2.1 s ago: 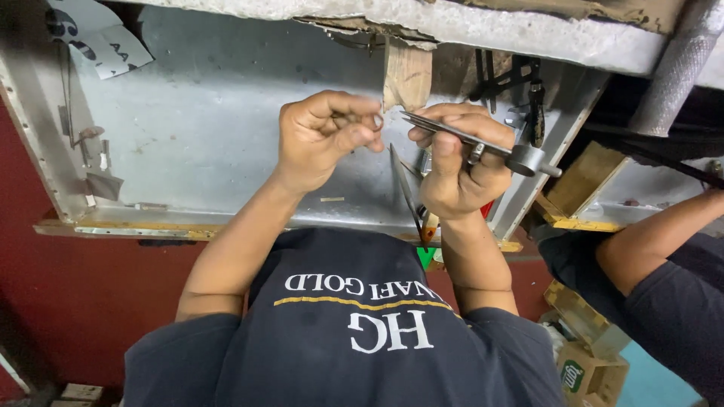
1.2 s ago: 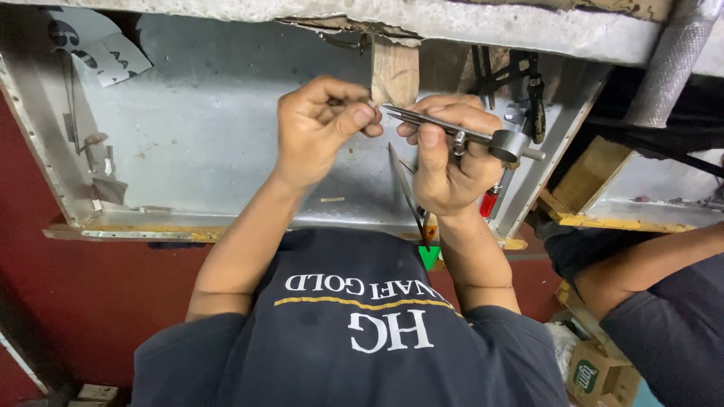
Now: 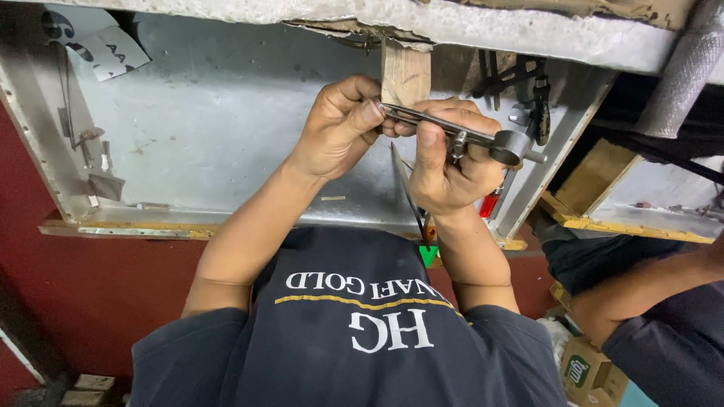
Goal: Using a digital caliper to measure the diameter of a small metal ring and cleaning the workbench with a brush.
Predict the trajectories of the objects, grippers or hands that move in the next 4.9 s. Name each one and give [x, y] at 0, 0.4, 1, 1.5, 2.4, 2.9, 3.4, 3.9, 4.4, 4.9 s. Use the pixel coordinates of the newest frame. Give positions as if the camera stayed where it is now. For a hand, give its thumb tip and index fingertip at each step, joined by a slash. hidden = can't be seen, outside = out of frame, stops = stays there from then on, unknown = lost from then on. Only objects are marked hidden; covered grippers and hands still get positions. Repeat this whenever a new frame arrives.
small metal ring: [379, 106] [379, 105] [379, 104] [378, 104] [376, 105] [376, 104] [379, 103] [379, 103] [369, 94] [368, 85]
steel spring divider caliper: [464, 132] [461, 133] [460, 131] [459, 130] [458, 131] [456, 132] [456, 128] [450, 120] [447, 118] [440, 104]
left hand: [384, 104]/[389, 108] [381, 107]/[383, 109] [379, 108]/[383, 106] [379, 106]/[383, 109] [380, 103]/[387, 107] [380, 104]/[386, 106] [383, 101]/[383, 101] [382, 98]/[377, 97] [369, 87]/[368, 86] [367, 80]/[366, 75]
right hand: [429, 120]/[433, 113] [423, 123]/[431, 113] [419, 121]/[429, 114] [418, 120]/[427, 113] [414, 116]/[418, 111] [408, 116]/[414, 114] [409, 114]/[417, 114] [414, 113]/[415, 118] [422, 110]/[423, 123] [421, 103]/[423, 115]

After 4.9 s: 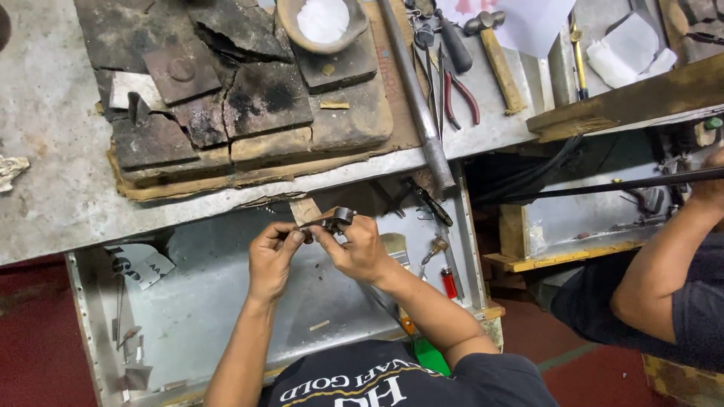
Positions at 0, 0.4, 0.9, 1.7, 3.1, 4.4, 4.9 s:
steel spring divider caliper: [326, 220] [331, 224] [333, 226] [333, 230] stops
right hand: [316, 223]/[319, 229] [312, 228]/[315, 230] [313, 230]/[315, 230] [311, 231]/[311, 227] [304, 233]/[305, 230] stops

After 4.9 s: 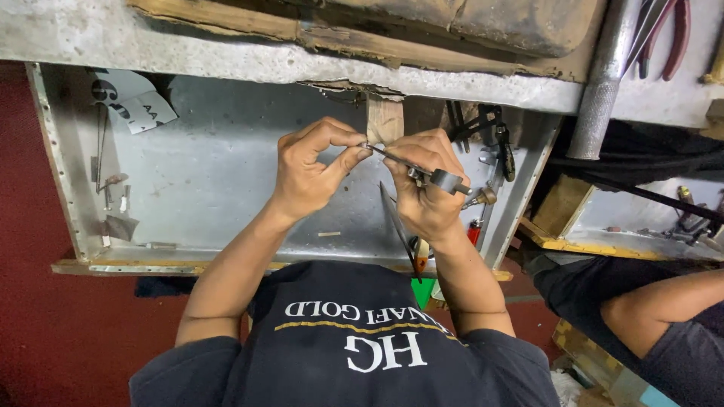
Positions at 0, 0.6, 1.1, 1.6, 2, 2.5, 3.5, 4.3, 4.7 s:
small metal ring: [366, 145] [366, 145] [366, 145] [366, 146] [365, 146] [365, 145] [365, 146] [363, 151] [352, 151]
steel spring divider caliper: [420, 170] [420, 171] [423, 170] [420, 172] [421, 171] [420, 171] [421, 171] [464, 184] [444, 178]
left hand: [363, 144]/[362, 141] [364, 144]/[363, 141] [364, 145]/[363, 142] [362, 144]/[361, 142] [364, 145]/[361, 142] [363, 144]/[362, 140] [363, 146]/[360, 143] [358, 155]/[353, 147] [356, 161]/[347, 158]
right hand: [385, 155]/[387, 149] [386, 156]/[386, 152] [389, 157]/[390, 153] [385, 161]/[384, 155] [388, 157]/[386, 153] [384, 157]/[383, 154] [386, 160]/[384, 155] [440, 169]/[438, 168] [436, 181]/[442, 183]

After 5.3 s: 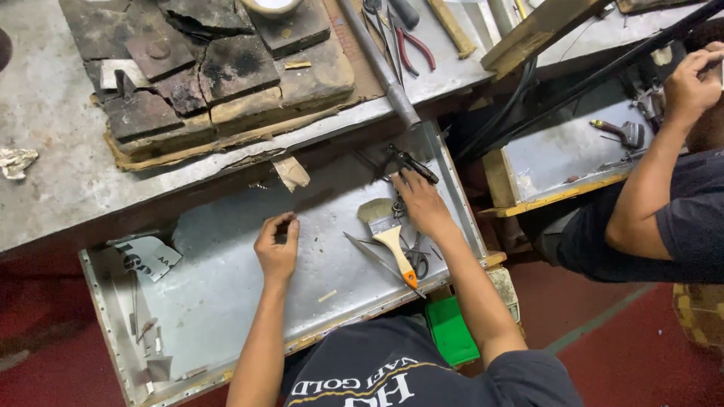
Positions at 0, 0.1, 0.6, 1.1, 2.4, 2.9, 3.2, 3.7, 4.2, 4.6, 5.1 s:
small metal ring: [293, 216] [299, 216] [318, 233] [319, 210] hidden hidden hidden hidden hidden hidden hidden
paintbrush with orange-tipped wooden handle: [389, 237] [389, 237] [389, 250] [339, 251] [335, 226] [310, 270] stops
left hand: [295, 220]/[291, 217] [300, 221]/[296, 218] [320, 240]/[318, 232] [319, 224]/[318, 211] [291, 222]/[305, 201] [301, 221]/[317, 216] [299, 222]/[312, 217] stops
right hand: [418, 205]/[395, 179] [419, 211]/[400, 184] [391, 262]/[397, 237] [356, 260]/[349, 245] [330, 219]/[332, 214] [307, 255]/[305, 246] [318, 251]/[310, 242] [313, 253]/[307, 243] stops

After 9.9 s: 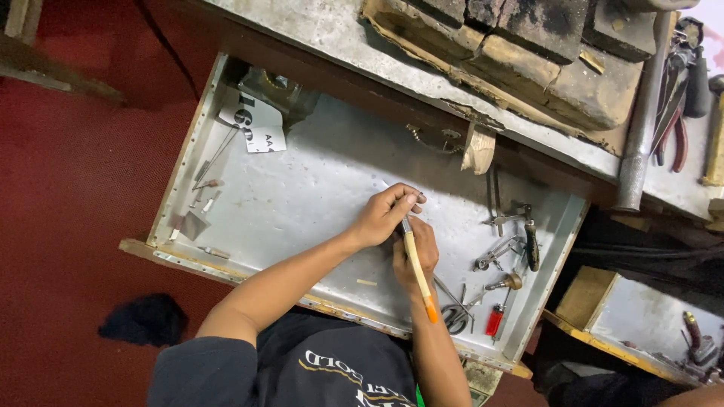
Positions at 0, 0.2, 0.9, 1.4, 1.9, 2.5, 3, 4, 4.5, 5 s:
small metal ring: hidden hidden hidden hidden [425, 176] hidden hidden [414, 191] [417, 184] [397, 177]
paintbrush with orange-tipped wooden handle: [412, 252] [413, 252] [412, 253] [409, 265] [420, 250] [412, 251] [412, 252] [471, 263] stops
left hand: [413, 197]/[423, 199] [415, 197]/[423, 199] [413, 195]/[421, 197] [389, 173]/[409, 168] [418, 208]/[428, 176] [415, 201]/[424, 198] [416, 205]/[421, 200] [411, 194]/[415, 194] [384, 191]/[405, 174] [390, 180]/[398, 178]
right hand: [399, 231]/[407, 220] [400, 231]/[407, 220] [401, 230]/[407, 220] [383, 248]/[390, 243] [412, 233]/[421, 220] [410, 229]/[414, 218] [408, 234]/[415, 218] [487, 279]/[485, 251] [346, 252]/[350, 207] [485, 239]/[478, 240]

